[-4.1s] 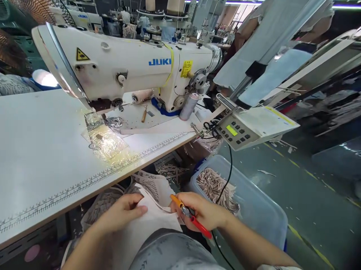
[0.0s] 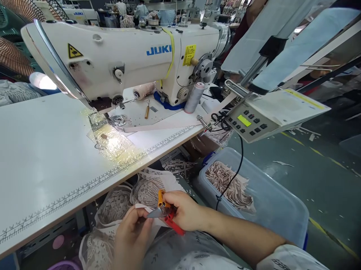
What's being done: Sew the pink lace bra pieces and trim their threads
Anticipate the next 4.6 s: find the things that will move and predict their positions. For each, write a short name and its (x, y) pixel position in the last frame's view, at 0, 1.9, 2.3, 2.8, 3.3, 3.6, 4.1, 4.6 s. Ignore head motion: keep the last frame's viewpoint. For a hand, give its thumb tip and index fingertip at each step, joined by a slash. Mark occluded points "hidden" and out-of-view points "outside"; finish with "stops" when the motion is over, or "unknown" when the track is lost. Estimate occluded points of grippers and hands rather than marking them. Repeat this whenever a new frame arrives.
scissors with red and orange handles: (166, 211) (166, 222) (169, 213) (173, 214) (179, 216) (191, 225) (187, 222) (183, 216)
pink lace bra: (135, 206) (138, 206) (138, 206) (135, 207) (133, 209) (131, 210) (126, 213) (128, 211)
left hand: (149, 216)/(150, 217) (154, 229)/(157, 224) (152, 217)/(153, 222) unknown
right hand: (164, 219)/(172, 210) (160, 229)/(169, 220) (160, 234)/(169, 214) (165, 249)/(163, 215) (171, 238)/(178, 216) (196, 262)/(192, 222) (185, 247)/(193, 224) (172, 232)/(189, 220)

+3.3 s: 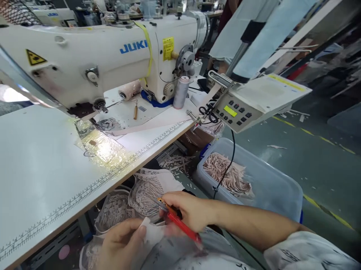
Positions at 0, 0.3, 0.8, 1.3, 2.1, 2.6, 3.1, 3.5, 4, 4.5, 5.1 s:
scissors with red and orange handles: (174, 215) (188, 222) (183, 220) (179, 215) (176, 221) (176, 219) (175, 216) (175, 217) (154, 197) (164, 208) (177, 203)
pink lace bra: (127, 214) (125, 216) (120, 220) (122, 217) (124, 215) (123, 214) (121, 215) (121, 214) (124, 234) (118, 219) (119, 218)
right hand: (167, 239)/(173, 215) (194, 258)/(188, 219) (182, 246)/(190, 221) (169, 232)/(185, 218) (170, 246)/(178, 215) (171, 240)/(181, 217) (169, 241)/(181, 217) (171, 243)/(182, 217) (133, 224)/(143, 208) (152, 237)/(162, 208) (178, 226)/(179, 199)

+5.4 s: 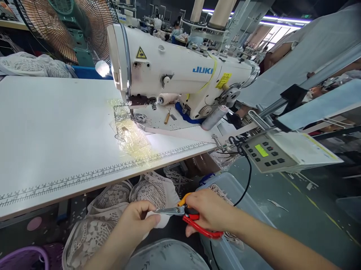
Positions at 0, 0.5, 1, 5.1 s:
scissors with red and orange handles: (187, 213) (187, 186) (164, 120) (157, 119)
left hand: (164, 216)/(157, 221) (159, 213)/(156, 218) (138, 217)/(136, 221) unknown
right hand: (184, 237)/(193, 215) (177, 195)/(193, 186) (164, 119)/(169, 118) unknown

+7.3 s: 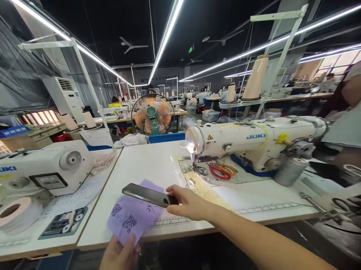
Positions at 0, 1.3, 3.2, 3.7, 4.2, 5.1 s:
black smartphone: (149, 195) (183, 204) (187, 213) stops
right hand: (166, 212)/(165, 192) (202, 217)/(206, 203) unknown

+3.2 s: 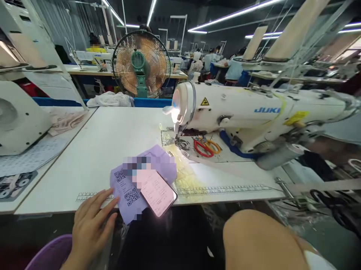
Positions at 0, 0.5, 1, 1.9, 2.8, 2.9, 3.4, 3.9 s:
black smartphone: (155, 190) (155, 190) (155, 190) (155, 190) (154, 189) (153, 188) (153, 183) (146, 240)
left hand: (114, 210)/(121, 197) (114, 211)/(121, 199) (112, 211)/(121, 199) (112, 211)/(121, 199) (114, 212)/(121, 200) (115, 213)/(121, 199) (123, 227)/(132, 207) (126, 237)/(134, 210)

